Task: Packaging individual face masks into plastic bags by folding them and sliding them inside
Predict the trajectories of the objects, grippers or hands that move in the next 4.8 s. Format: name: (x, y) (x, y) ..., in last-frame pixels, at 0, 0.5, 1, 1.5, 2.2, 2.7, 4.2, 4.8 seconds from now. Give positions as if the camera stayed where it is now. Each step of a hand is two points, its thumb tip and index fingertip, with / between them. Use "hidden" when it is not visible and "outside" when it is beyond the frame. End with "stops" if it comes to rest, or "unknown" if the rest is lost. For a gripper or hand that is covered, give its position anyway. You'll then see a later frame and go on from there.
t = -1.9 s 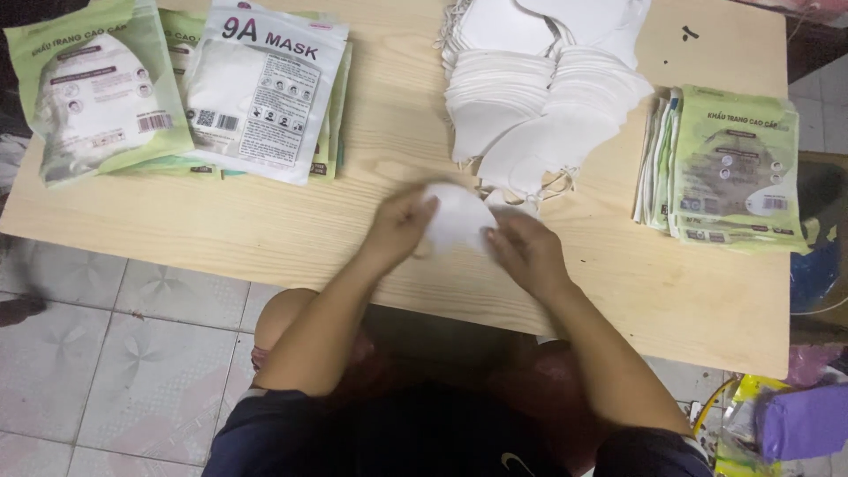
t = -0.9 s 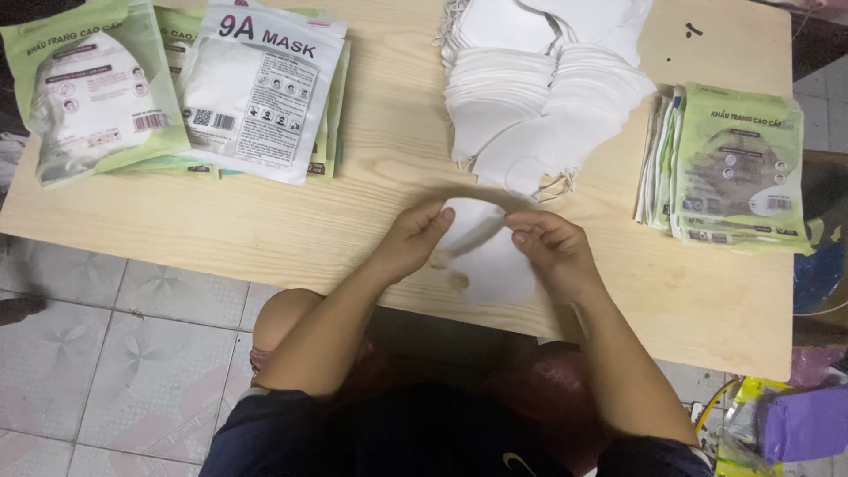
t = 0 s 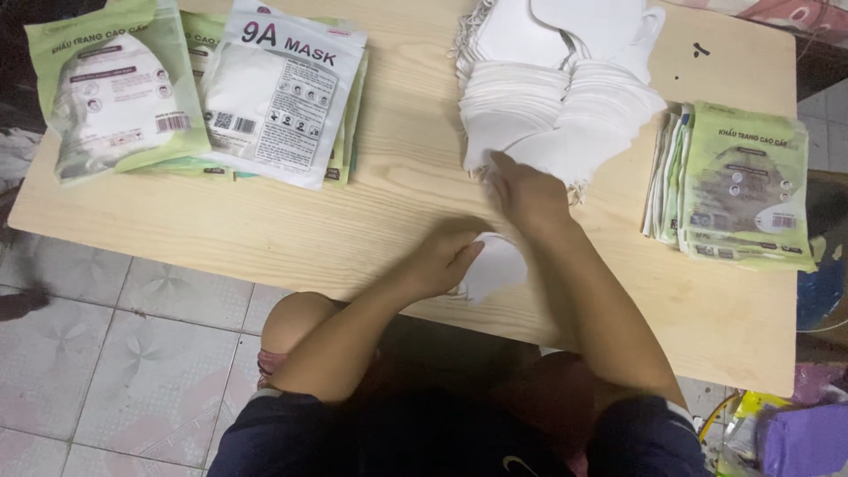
bunch of white folded masks: (494, 264) (483, 255) (481, 255) (474, 244) (471, 239) (476, 238) (480, 235) (478, 250)
white folded mask: hidden (532, 179) (572, 158) (573, 194) (492, 245) hidden hidden hidden
white folded mask: hidden hidden hidden hidden (569, 181) (569, 181) (491, 234) hidden
left hand: (490, 234)/(499, 239) (468, 230)/(477, 225) (463, 233)/(475, 229) (450, 221)/(466, 220) (450, 211)/(465, 205) (449, 206)/(461, 201) (449, 208)/(459, 204) (467, 220)/(468, 202)
right hand: (495, 176)/(495, 155) (554, 196)/(565, 189) (495, 168)/(540, 170) (628, 199)/(628, 190) (509, 224)/(508, 223) (500, 224)/(505, 223) (532, 200)/(490, 214) (500, 184)/(496, 174)

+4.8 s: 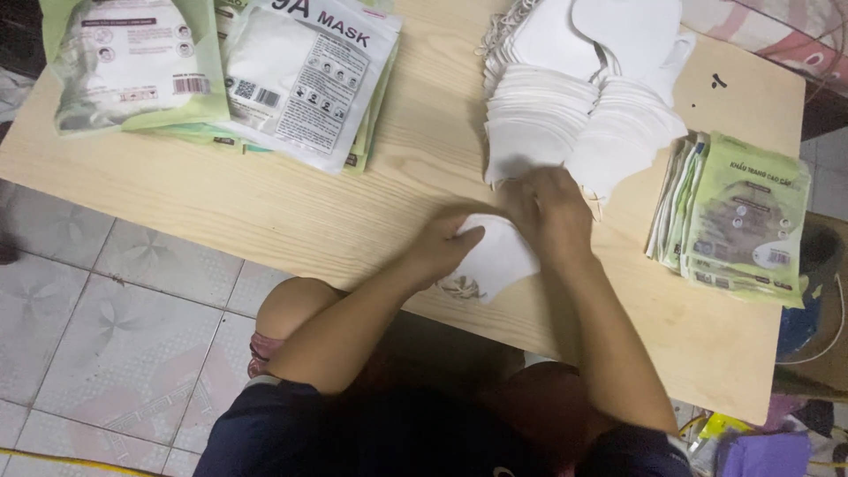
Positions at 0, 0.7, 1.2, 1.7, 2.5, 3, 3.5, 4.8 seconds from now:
white folded mask: hidden hidden hidden hidden (521, 140) (524, 150) (572, 163) (607, 178)
left hand: (488, 225)/(488, 206) (488, 230)/(490, 234) (493, 227)/(496, 224) (485, 241)/(497, 236) (482, 247)/(492, 230) (484, 237)/(494, 224) (487, 243)/(496, 224) (478, 227)/(483, 219)
right hand: (525, 192)/(523, 182) (518, 158)/(519, 159) (616, 187)/(625, 190) (638, 160)/(634, 158) (534, 145)/(534, 146) (534, 145)/(535, 144) (600, 192)/(632, 134) (645, 184)/(659, 161)

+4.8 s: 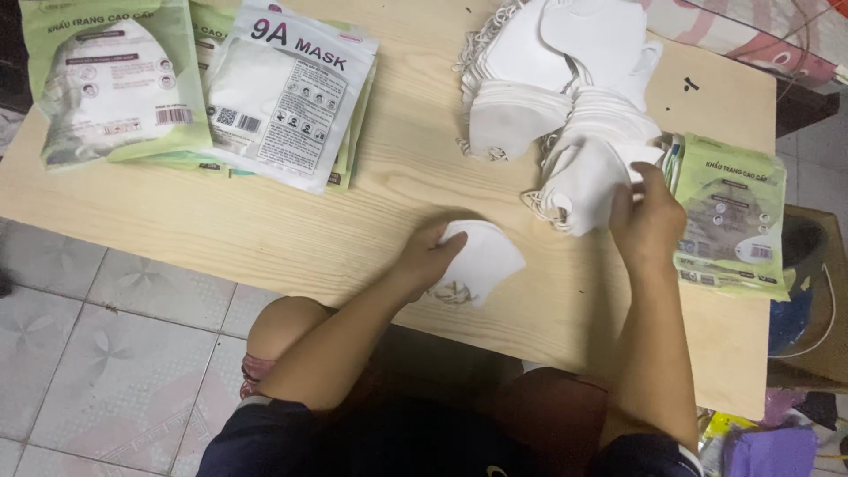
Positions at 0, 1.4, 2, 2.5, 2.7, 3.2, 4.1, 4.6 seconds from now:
bunch of white folded masks: (480, 260) (480, 257) (447, 207) (454, 204) (473, 230) (478, 260) stops
white folded mask: (587, 183) (448, 305) (437, 277) (449, 317) (493, 282) (495, 266) (490, 266) hidden
left hand: (464, 238)/(469, 229) (467, 232)/(481, 238) (416, 189)/(425, 183) (436, 202)/(445, 189) (458, 221)/(470, 218) (462, 223)/(479, 228) (457, 226)/(475, 230) (462, 231)/(469, 222)
right hand: (623, 187)/(634, 165) (497, 240)/(500, 230) (433, 335)/(431, 289) (476, 316)/(464, 308) (503, 257)/(500, 245) (508, 245)/(505, 230) (510, 253)/(512, 259) (561, 206)/(570, 196)

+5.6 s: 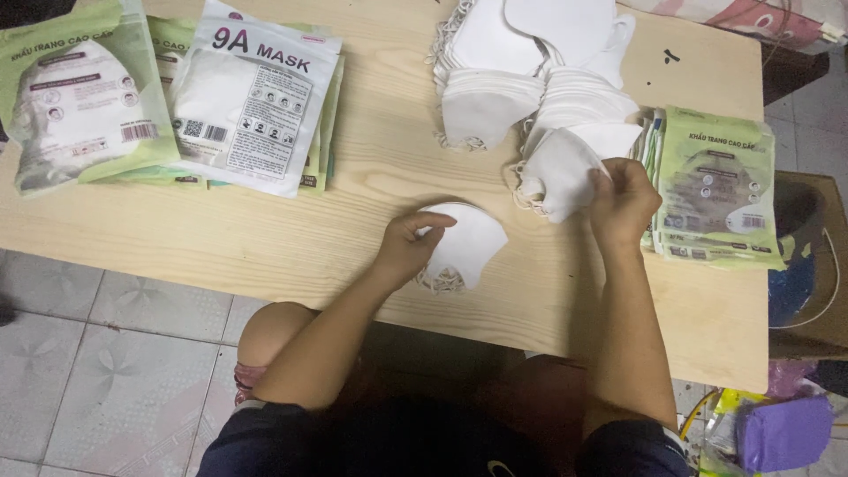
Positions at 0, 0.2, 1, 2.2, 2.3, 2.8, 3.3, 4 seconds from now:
white folded mask: (566, 172) (569, 173) (471, 246) hidden hidden hidden hidden hidden
white folded mask: hidden hidden hidden (573, 166) (573, 166) (565, 169) (562, 182) (473, 247)
left hand: (439, 227)/(453, 218) (441, 225)/(452, 213) (440, 215)/(451, 212) (443, 203)/(457, 206) (445, 215)/(453, 215) stops
right hand: (596, 171)/(603, 167) (610, 167)/(608, 164) (570, 176)/(579, 164) (501, 220)/(505, 212) (500, 220)/(505, 213) (572, 189)/(601, 162) (595, 179)/(603, 175) (495, 221)/(496, 212)

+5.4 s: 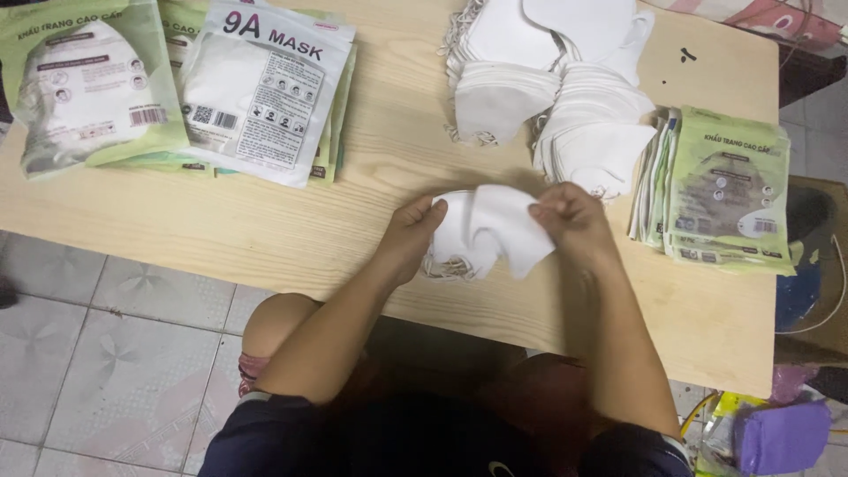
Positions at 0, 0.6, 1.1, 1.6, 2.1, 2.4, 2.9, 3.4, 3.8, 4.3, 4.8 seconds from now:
bunch of white folded masks: (461, 233) (470, 238) (471, 235) (424, 183) (446, 204) (468, 226) (458, 225) (472, 235) (470, 233) (470, 230) (459, 224)
white folded mask: (511, 228) (482, 242) hidden hidden hidden hidden hidden hidden hidden hidden hidden
small stack of white masks: hidden hidden hidden (439, 229) (470, 247) (534, 205) (520, 208) stops
white folded mask: hidden hidden hidden hidden hidden hidden (547, 200) (480, 239) hidden hidden hidden
white folded mask: hidden hidden hidden hidden hidden hidden hidden hidden hidden (535, 205) (536, 225)
left hand: (444, 205)/(454, 202) (460, 210)/(469, 207) (445, 211)/(451, 206) (387, 168)/(396, 161) (405, 172)/(413, 167) (439, 198)/(444, 193) (436, 199)/(446, 191) (450, 205)/(463, 204) (448, 208)/(459, 204) (446, 205)/(456, 199) (438, 202)/(446, 191)
right hand: (534, 209)/(538, 199) (498, 219)/(503, 215) (555, 191)/(556, 193) (454, 231)/(471, 191) (477, 241)/(493, 209) (549, 216)/(572, 178) (573, 193)/(581, 186) (495, 221)/(500, 216) (553, 197)/(556, 180) (556, 204)/(566, 190) (564, 206)/(570, 198)

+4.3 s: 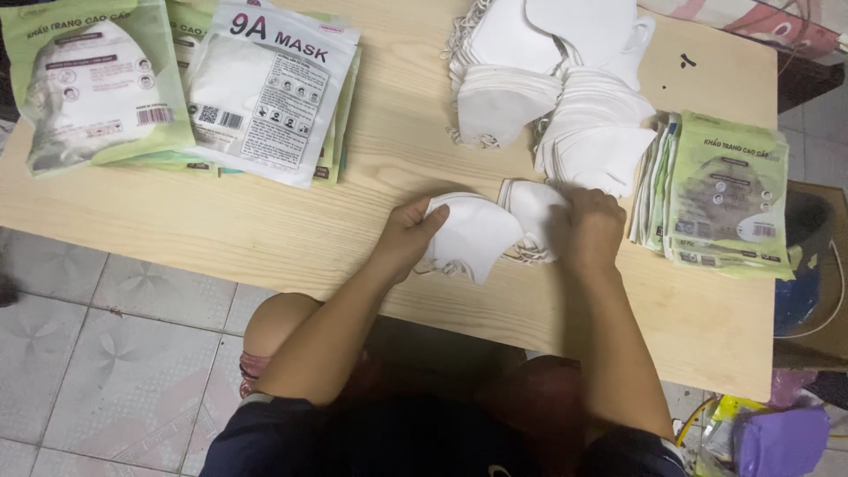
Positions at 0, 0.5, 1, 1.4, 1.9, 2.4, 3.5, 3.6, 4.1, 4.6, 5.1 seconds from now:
small stack of white masks: (534, 216) (534, 216) (534, 216) (534, 216) (534, 216) (534, 216) (532, 228) (533, 232) (534, 238) (576, 206) (526, 247)
white folded mask: (537, 209) (538, 229) (495, 238) hidden hidden hidden hidden hidden hidden hidden hidden
white folded mask: hidden hidden hidden hidden (532, 211) (535, 241) (485, 242) hidden hidden hidden hidden
left hand: (448, 208)/(457, 203) (440, 205)/(448, 195) (444, 205)/(455, 200) (450, 213)/(457, 213) (435, 200)/(436, 175) (446, 213)/(459, 203) (447, 210)/(449, 217) (451, 216)/(452, 221) (444, 209)/(446, 209) (426, 199)/(434, 199) (443, 206)/(458, 203)
right hand: (557, 208)/(567, 195) (565, 210)/(571, 202) (515, 221)/(520, 211) (524, 206)/(528, 198) (541, 214)/(555, 199) (539, 233)/(546, 216) (538, 232)/(553, 192) (534, 235)/(552, 193) (525, 242)/(550, 203) (595, 203)/(615, 184) (553, 224)/(563, 208)

